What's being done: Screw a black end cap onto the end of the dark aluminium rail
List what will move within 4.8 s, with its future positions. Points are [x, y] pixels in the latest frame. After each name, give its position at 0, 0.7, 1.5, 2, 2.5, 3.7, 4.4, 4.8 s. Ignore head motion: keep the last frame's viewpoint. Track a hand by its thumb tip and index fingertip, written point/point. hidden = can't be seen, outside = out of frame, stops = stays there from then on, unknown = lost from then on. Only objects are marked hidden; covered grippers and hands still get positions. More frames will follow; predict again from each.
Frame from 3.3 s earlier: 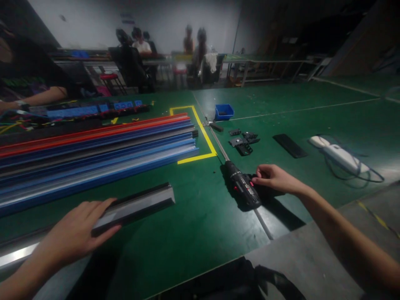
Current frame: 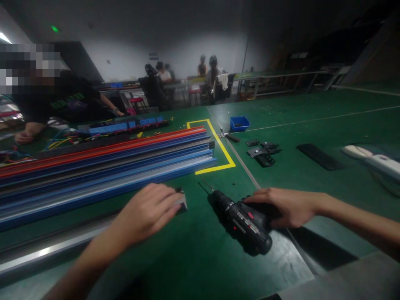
black end cap: [271, 148] [275, 147] [270, 147] [237, 155] [224, 167] [219, 178] [214, 174] [218, 172]
left hand: [176, 211]/[185, 202] [169, 197]/[174, 193] [169, 198]/[172, 198] [168, 199]/[165, 204] stops

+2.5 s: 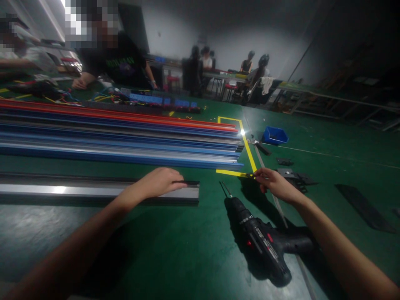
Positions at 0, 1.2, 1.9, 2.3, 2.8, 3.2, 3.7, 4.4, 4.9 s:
black end cap: [250, 176] [239, 185] [236, 179] [242, 179] [244, 176] stops
right hand: [251, 180]/[253, 178] [244, 198]/[236, 180] [239, 183]/[237, 182] [237, 182]/[238, 183] [240, 181]/[236, 174] [240, 180]/[238, 173] [240, 180]/[240, 173] [241, 181]/[240, 177] [240, 183]/[240, 181]

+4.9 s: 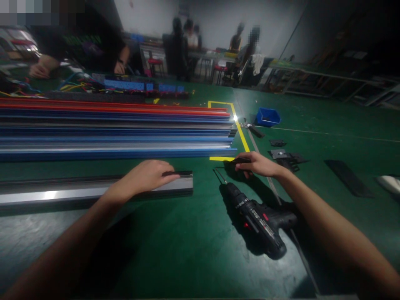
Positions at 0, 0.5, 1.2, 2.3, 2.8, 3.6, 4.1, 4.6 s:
black end cap: [239, 162] [240, 162] [197, 168] [194, 177] [195, 176] [187, 180] stops
left hand: [178, 177]/[173, 178] [178, 177]/[171, 179] [177, 170]/[167, 174] [175, 172]/[166, 174] [175, 172]/[166, 174] [177, 174]/[167, 177] [178, 174]/[166, 178] [182, 175]/[186, 166]
right hand: [235, 168]/[234, 166] [236, 167]/[235, 163] [200, 178]/[199, 176] [206, 179]/[196, 184] [207, 177]/[201, 168] [198, 182]/[185, 168] [188, 195]/[191, 177] [193, 177]/[191, 158]

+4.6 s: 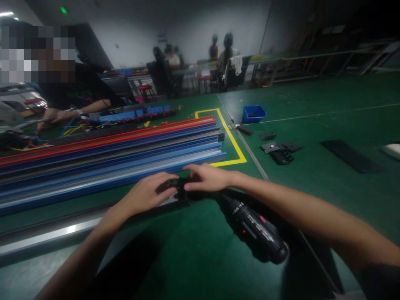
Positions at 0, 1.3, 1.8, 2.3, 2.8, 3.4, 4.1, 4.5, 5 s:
black end cap: [182, 194] [190, 196] stops
left hand: [175, 190]/[179, 180] [187, 196]/[190, 189] stops
right hand: [184, 189]/[182, 172] [237, 174]/[236, 176] [240, 178]/[239, 180] [236, 177]/[233, 179] [233, 181]/[231, 183] [252, 174]/[249, 174] [282, 170]/[279, 168] [249, 179]/[246, 176] [228, 195]/[224, 189]

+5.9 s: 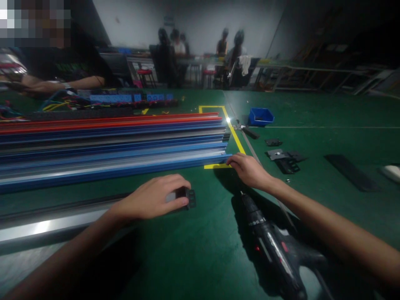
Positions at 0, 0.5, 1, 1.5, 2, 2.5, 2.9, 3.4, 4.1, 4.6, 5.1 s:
black cordless drill: [277, 249] [277, 249] [277, 249] [277, 249] [277, 249] [277, 249] [277, 249] [277, 249] [274, 247] [284, 232] [284, 185]
left hand: [187, 201]/[190, 193] [187, 200]/[190, 191] [188, 200]/[190, 190] [188, 200]/[190, 189] [188, 200]/[190, 189] [188, 200]/[190, 189] [188, 197]/[190, 190] [184, 190]/[190, 188] [178, 208]/[188, 190] [181, 189]/[188, 187] [182, 190]/[187, 187]
right hand: [231, 163]/[226, 165] [233, 171]/[228, 177] [238, 175]/[231, 179] [235, 175]/[229, 181] [236, 175]/[228, 181] [233, 174]/[224, 172] [236, 173]/[226, 166] [287, 209]/[269, 193] [299, 253]/[279, 238] [283, 235]/[270, 215] [285, 182]/[265, 189]

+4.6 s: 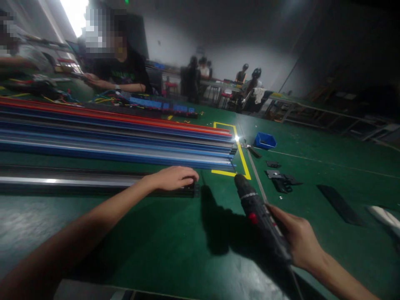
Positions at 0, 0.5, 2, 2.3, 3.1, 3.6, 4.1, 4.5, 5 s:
black cordless drill: [267, 223] [272, 190] [288, 187] [285, 190] [284, 186] [272, 194] [264, 197] [260, 197] [258, 197]
left hand: [194, 181]/[198, 183] [194, 182]/[197, 182] [229, 180]/[231, 184] [231, 178]/[230, 182] [194, 183]/[199, 182] [191, 183]/[196, 188] stops
right hand: [268, 231]/[260, 215] [275, 191]/[259, 195] [297, 189]/[277, 195] [291, 195]/[271, 196] [286, 198]/[265, 194] [273, 206]/[264, 208] [267, 214]/[257, 216] [264, 214]/[253, 217] [262, 215]/[252, 217]

